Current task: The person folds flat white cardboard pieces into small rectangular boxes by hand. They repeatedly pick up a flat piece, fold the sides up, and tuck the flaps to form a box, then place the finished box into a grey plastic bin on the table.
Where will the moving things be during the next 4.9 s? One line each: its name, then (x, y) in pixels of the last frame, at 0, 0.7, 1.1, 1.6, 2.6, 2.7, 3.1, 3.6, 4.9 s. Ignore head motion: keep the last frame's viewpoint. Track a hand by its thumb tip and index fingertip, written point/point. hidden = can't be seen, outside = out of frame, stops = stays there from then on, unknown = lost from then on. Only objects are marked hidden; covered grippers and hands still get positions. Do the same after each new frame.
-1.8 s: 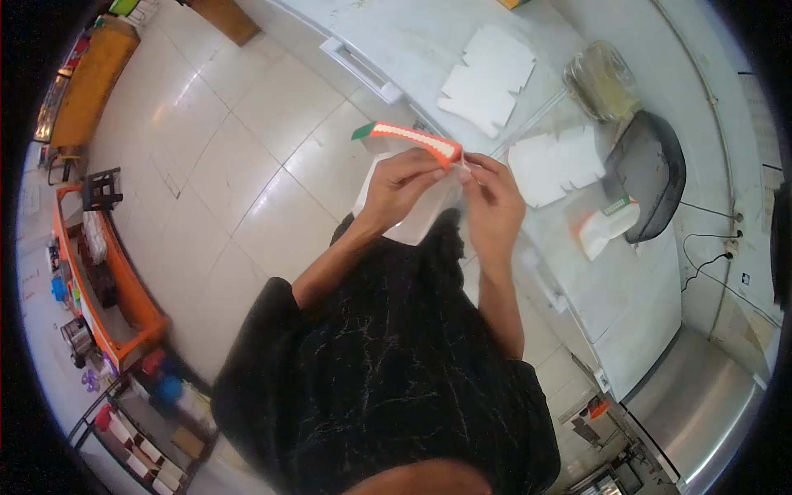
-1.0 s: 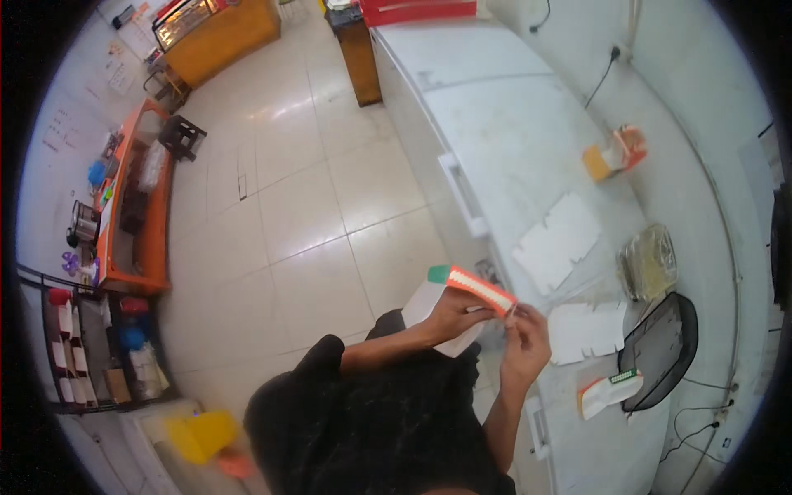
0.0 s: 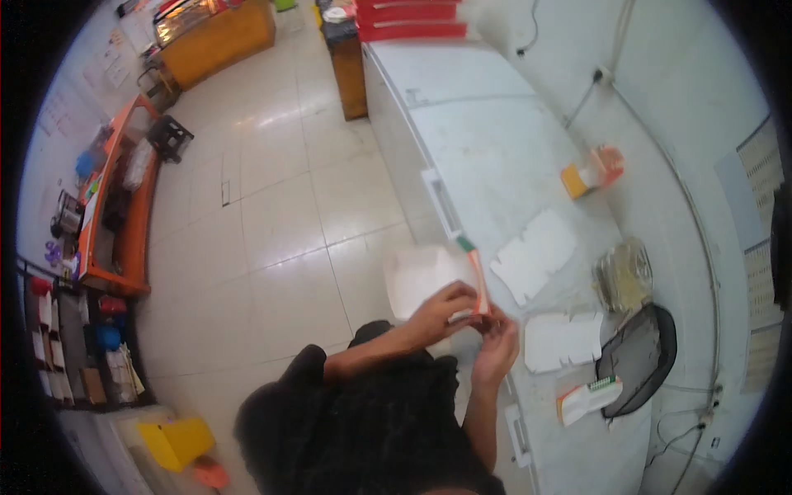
printed cardboard food box: (433, 278) (474, 289) (485, 273) (492, 271) (436, 263) (437, 262) (457, 252) (499, 300) (510, 336)
left hand: (469, 320)/(479, 303) (451, 340)/(471, 326) (470, 320)/(471, 315) (470, 319)/(478, 310) (454, 311)/(459, 300) (455, 311)/(459, 301) (457, 308)/(460, 296) (452, 316)/(465, 308) (507, 353)/(510, 347)
right hand: (509, 324)/(497, 301) (509, 318)/(501, 310) (497, 326)/(492, 327) (486, 325)/(485, 327) (468, 317)/(471, 316) (468, 317)/(471, 317) (459, 323)/(461, 310) (520, 329)/(514, 333) (528, 356)/(528, 352)

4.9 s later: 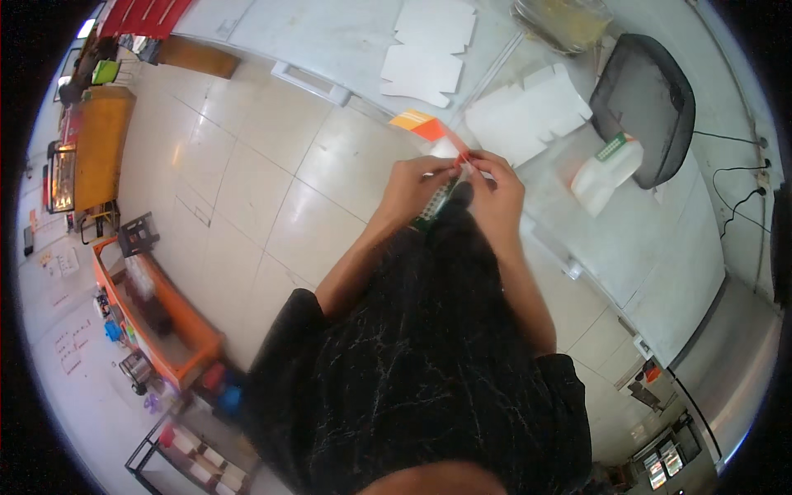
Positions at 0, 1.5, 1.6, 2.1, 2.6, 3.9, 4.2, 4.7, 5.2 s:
printed cardboard food box: (438, 155) (478, 152) (478, 158) (483, 174) (494, 168) (496, 176) (498, 177) (500, 164) (507, 170)
left hand: (451, 173)/(454, 163) (485, 180)/(485, 169) (493, 181)/(492, 172) (486, 150)/(483, 140) (495, 151)/(492, 139) (498, 148)/(494, 136) stops
right hand: (472, 166)/(471, 160) (502, 160)/(511, 144) (502, 155)/(510, 139) (518, 149)/(517, 138) (522, 143)/(525, 132) (529, 132)/(527, 125) (526, 130)/(525, 121) (528, 133)/(524, 125) (534, 142)/(532, 134)

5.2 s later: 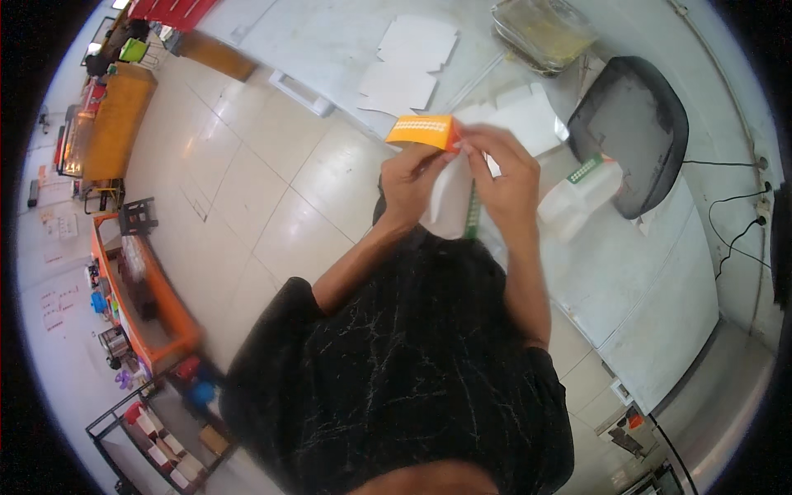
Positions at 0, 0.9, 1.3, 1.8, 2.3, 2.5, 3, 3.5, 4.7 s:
printed cardboard food box: (448, 177) (441, 188) (444, 130) (478, 182) (480, 199) (486, 197) (461, 211) (457, 197) (482, 191)
left hand: (449, 156)/(446, 142) (450, 159)/(451, 146) (455, 156)/(461, 138) (441, 204)/(440, 215) (445, 232)/(428, 230) (456, 238)/(456, 234) (472, 140)/(462, 138) (461, 125)/(438, 94) (468, 165)/(471, 174)
right hand: (472, 146)/(470, 138) (475, 156)/(472, 142) (460, 167)/(456, 143) (534, 154)/(514, 134) (520, 157)/(511, 142) (523, 156)/(523, 145) (499, 166)/(495, 163) (492, 166)/(478, 158) (516, 184)/(500, 185)

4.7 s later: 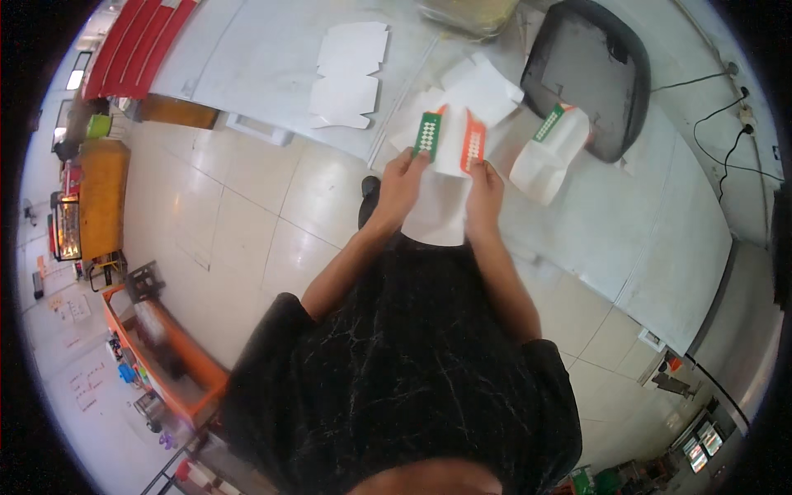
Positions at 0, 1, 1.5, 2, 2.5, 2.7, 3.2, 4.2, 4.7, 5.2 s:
printed cardboard food box: (443, 176) (555, 152) (546, 156) (554, 153) stops
printed cardboard food box: (468, 99) (468, 99) (468, 99) (461, 104) (456, 101) (457, 105) (457, 115) (432, 101) (448, 111) (473, 89)
left hand: (424, 154)/(431, 162) (541, 136)/(537, 125) (535, 147)/(530, 133) (453, 159)/(449, 140) (442, 143)/(438, 143) (446, 145)/(445, 149) (443, 152)/(448, 154) (437, 142)/(433, 135) (447, 181)/(448, 164) (426, 160)/(429, 150)
right hand: (477, 159)/(462, 165) (572, 157)/(572, 159) (559, 166)/(562, 165) (579, 178)/(594, 179) (464, 162)/(464, 160) (465, 139)/(453, 141) (457, 137)/(456, 139) (468, 129)/(469, 128) (466, 140)/(456, 138) (464, 138)/(465, 127)

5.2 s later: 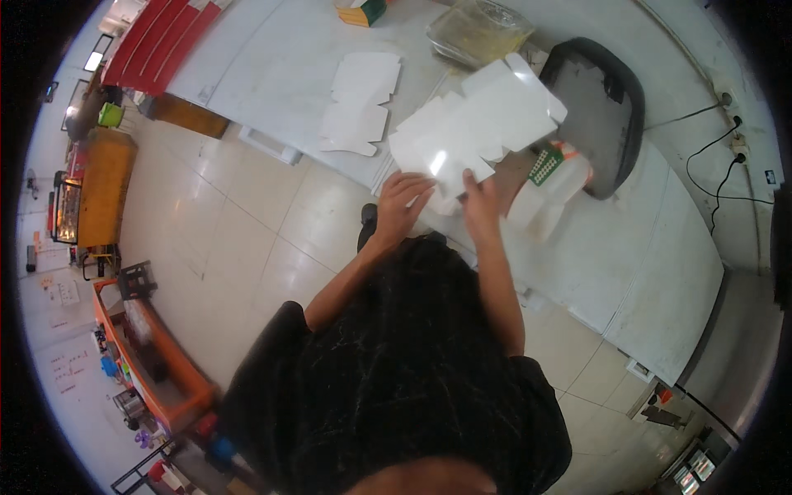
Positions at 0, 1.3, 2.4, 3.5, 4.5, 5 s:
printed cardboard food box: (476, 126) (426, 122) (428, 120) (456, 129) (406, 184) (401, 187)
left hand: (428, 190)/(432, 182) (428, 173)/(429, 171) (432, 187)/(438, 177) (447, 206)/(451, 192) (425, 188)/(426, 179) (428, 190)/(422, 170)
right hand: (465, 172)/(467, 162) (443, 181)/(449, 185) (447, 185)/(448, 185) (459, 174)/(469, 158) (455, 181)/(455, 184) (453, 181)/(452, 178)

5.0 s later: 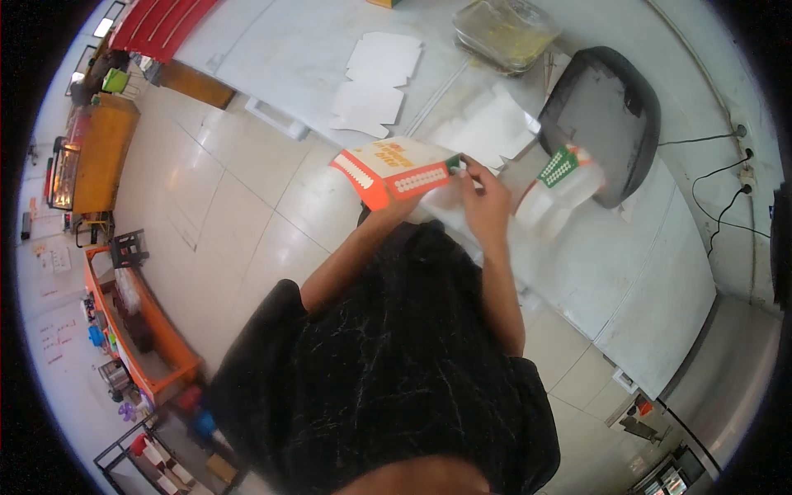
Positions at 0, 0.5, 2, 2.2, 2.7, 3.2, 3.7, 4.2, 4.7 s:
printed cardboard food box: (408, 173) (403, 181) (438, 186) (435, 190) (417, 183) (412, 182) (405, 182) (406, 186) (402, 190)
left hand: (437, 179)/(432, 159) (430, 186)/(425, 162) (423, 158)/(430, 146) (421, 157)/(429, 151) (424, 162)/(431, 152) (426, 167)/(428, 153) (417, 166)/(421, 153) (422, 172)/(424, 155) (421, 174)/(423, 161)
right hand: (465, 173)/(464, 170) (454, 175)/(455, 171) (466, 173)/(463, 161) (459, 174)/(457, 165) (458, 172)/(458, 164) (451, 167)/(451, 160) (446, 167)/(444, 160) (442, 168)/(444, 159) (436, 173)/(437, 163)

